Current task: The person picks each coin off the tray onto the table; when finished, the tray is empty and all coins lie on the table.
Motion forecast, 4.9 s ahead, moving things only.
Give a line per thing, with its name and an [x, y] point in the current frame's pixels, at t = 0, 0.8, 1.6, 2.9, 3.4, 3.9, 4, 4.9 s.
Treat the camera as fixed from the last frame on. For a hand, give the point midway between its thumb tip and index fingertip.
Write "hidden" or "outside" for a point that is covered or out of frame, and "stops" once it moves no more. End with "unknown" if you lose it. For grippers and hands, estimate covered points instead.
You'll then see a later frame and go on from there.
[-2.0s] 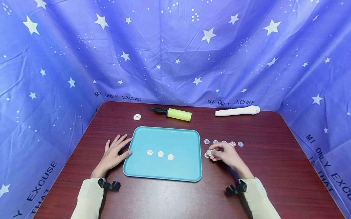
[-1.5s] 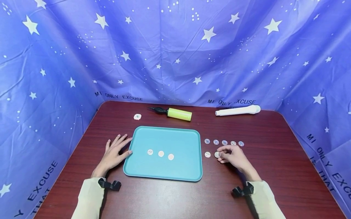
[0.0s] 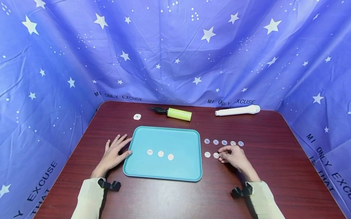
right hand: [222, 154] [217, 150] [190, 150] [173, 160] [175, 158] [175, 159] [174, 160] [173, 157]

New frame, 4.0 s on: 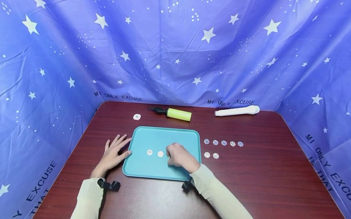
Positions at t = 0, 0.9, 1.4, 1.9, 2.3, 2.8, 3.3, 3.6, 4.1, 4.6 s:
silver coin: [169, 158] [171, 158] [173, 158] [177, 156] [185, 154] [201, 152] [214, 153] [222, 154] [228, 156] [227, 156]
right hand: [174, 160] [173, 157] [176, 157] [179, 156] [188, 152] [204, 151] [219, 153] [227, 154] [232, 156] [232, 155]

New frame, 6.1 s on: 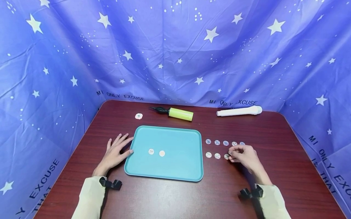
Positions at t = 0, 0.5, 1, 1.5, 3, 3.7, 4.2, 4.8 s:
right hand: [232, 152] [211, 148] [187, 150] [172, 153] [165, 156] [166, 156] [165, 155] [170, 154]

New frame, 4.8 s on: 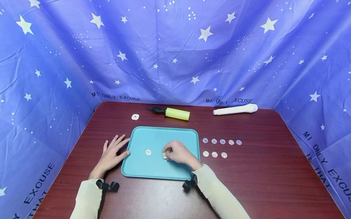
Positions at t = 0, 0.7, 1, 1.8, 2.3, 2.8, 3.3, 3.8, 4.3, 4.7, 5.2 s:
silver coin: [165, 156] [181, 151] [187, 151] [209, 152] [218, 153] [229, 153] [235, 155] stops
right hand: [167, 154] [183, 150] [191, 150] [213, 152] [223, 152] [234, 153] [240, 155] [239, 154] [239, 155] [239, 152] [217, 146]

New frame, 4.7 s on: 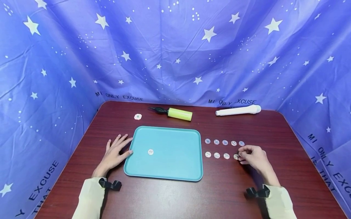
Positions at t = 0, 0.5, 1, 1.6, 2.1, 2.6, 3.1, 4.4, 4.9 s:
right hand: [242, 153] [220, 147] [189, 150] [171, 152] [159, 152] [151, 153] [152, 153] [152, 151] [156, 151]

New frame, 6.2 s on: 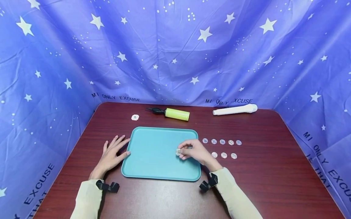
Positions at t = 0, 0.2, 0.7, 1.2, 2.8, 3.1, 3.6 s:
silver coin: [179, 152] [184, 151] [197, 151] [209, 151] [245, 155] stops
right hand: [181, 151] [186, 151] [200, 150] [213, 150] [250, 154] stops

